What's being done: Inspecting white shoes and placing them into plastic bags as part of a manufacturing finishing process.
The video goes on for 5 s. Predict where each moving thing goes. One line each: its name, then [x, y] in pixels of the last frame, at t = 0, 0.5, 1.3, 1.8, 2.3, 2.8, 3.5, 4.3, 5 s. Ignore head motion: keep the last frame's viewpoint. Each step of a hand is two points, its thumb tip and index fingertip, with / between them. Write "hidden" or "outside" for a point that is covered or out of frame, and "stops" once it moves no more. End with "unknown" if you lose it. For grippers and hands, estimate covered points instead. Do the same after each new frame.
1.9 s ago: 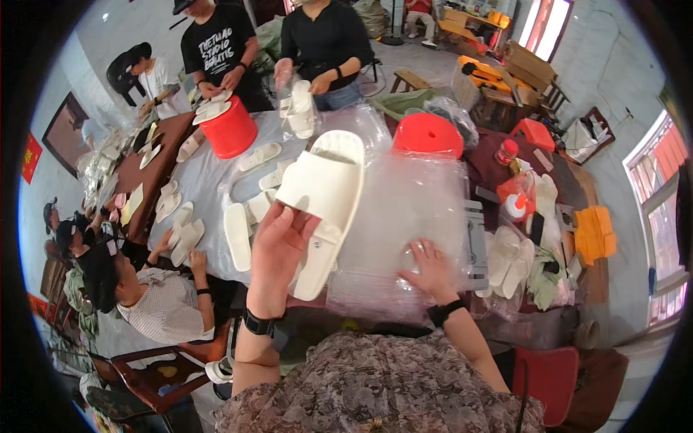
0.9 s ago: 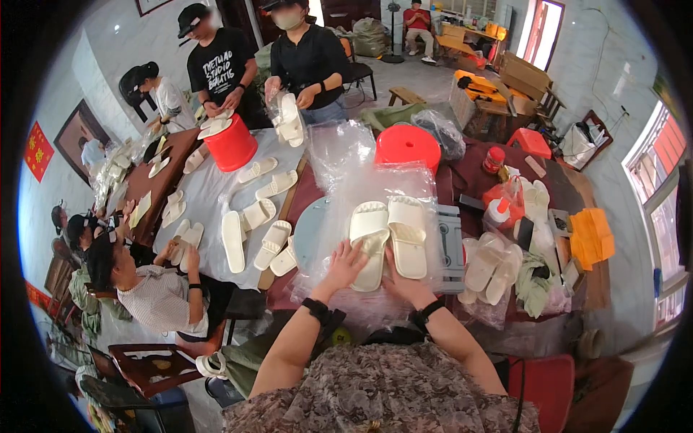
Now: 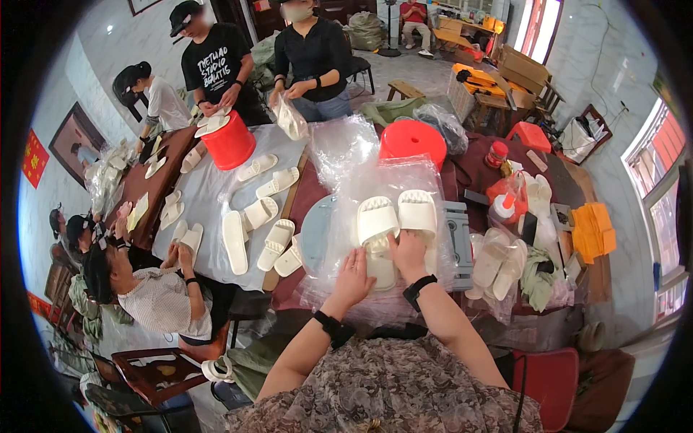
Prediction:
pair of white slippers: [397, 231] [430, 234] [422, 245] [434, 293] [432, 292] [430, 277] [399, 250] [396, 238] [391, 231]
left hand: [374, 278]/[361, 249] [386, 291]/[387, 257] [392, 305]/[392, 264] [399, 275]/[389, 248] [392, 263]/[395, 247] [396, 270]/[406, 249] [425, 280]/[439, 260] [389, 262]/[370, 239] [366, 275]/[357, 251]
right hand: [388, 239]/[403, 232] [444, 237]/[448, 239] [430, 245]/[436, 247] [456, 296]/[455, 283] [443, 305]/[445, 295] [436, 288]/[442, 284] [412, 269]/[416, 258] [397, 248]/[410, 245] [385, 280]/[397, 252]

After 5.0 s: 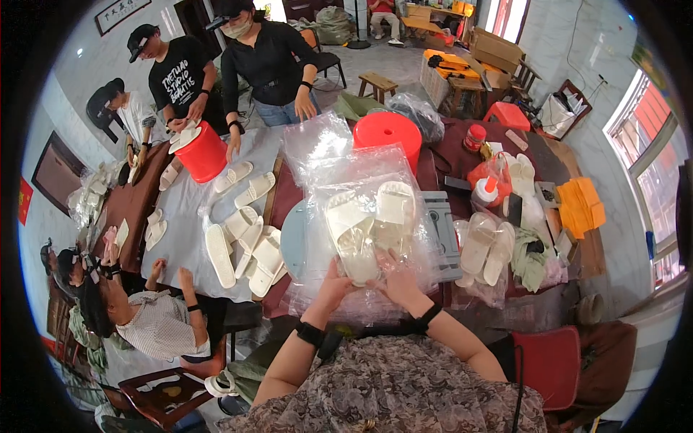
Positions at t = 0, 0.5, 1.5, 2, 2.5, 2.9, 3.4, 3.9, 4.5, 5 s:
pair of white slippers: [370, 229] [373, 227] [403, 235] [473, 246] [482, 239] stops
clear plastic bag: [368, 233] [372, 234] [402, 242] [473, 251] [482, 244] stops
pair of white slippers: [258, 249] [258, 249] [258, 249] [258, 249] [258, 249] [258, 249] [258, 252] [273, 246] [244, 238] [350, 219]
left hand: [351, 276]/[339, 252] [346, 287]/[339, 261] [371, 306]/[363, 270] [363, 307]/[359, 274] [367, 305]/[365, 273] [371, 310]/[369, 278] [269, 268]/[250, 268] [272, 244]/[258, 243] [237, 240]/[242, 237] [331, 208]/[339, 197]
right hand: [370, 280]/[379, 250] [403, 266]/[406, 259] [448, 244]/[449, 241] [499, 258]/[499, 261] [476, 244]/[495, 237] [382, 275]/[386, 247] [382, 278]/[388, 248] [388, 283]/[396, 253] [383, 281]/[390, 249] [377, 277]/[385, 246]

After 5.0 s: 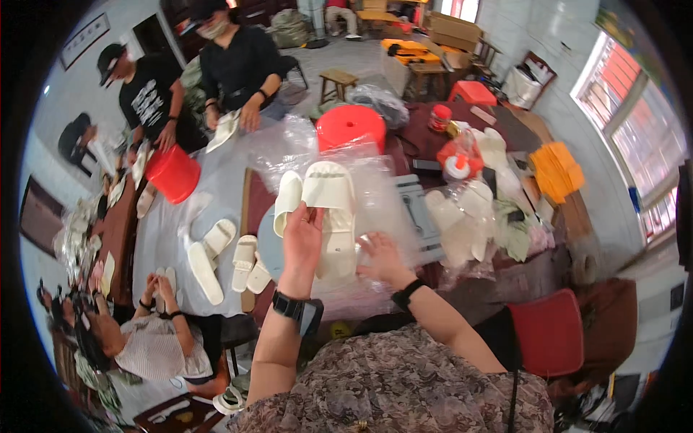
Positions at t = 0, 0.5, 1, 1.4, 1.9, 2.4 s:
pair of white slippers: [461, 220] [463, 218] [452, 225] [451, 243] [452, 246] [459, 254]
clear plastic bag: [462, 225] [464, 225] [452, 231] [452, 248] [453, 251] [458, 260]
pair of white slippers: [319, 214] [319, 228] stops
bagged white slippers: [467, 212] [467, 212] [467, 212] [467, 212] [453, 212] [459, 224]
left hand: [299, 206]/[306, 194] [328, 225]/[306, 218] [397, 263]/[383, 235] [422, 298]/[415, 277] [440, 287]/[420, 273] [450, 281]/[449, 287]
right hand: [359, 269]/[362, 237] [472, 232]/[489, 225] [468, 242]/[498, 239] [465, 260]/[497, 253] [478, 265]/[473, 270] [475, 279]/[470, 279]

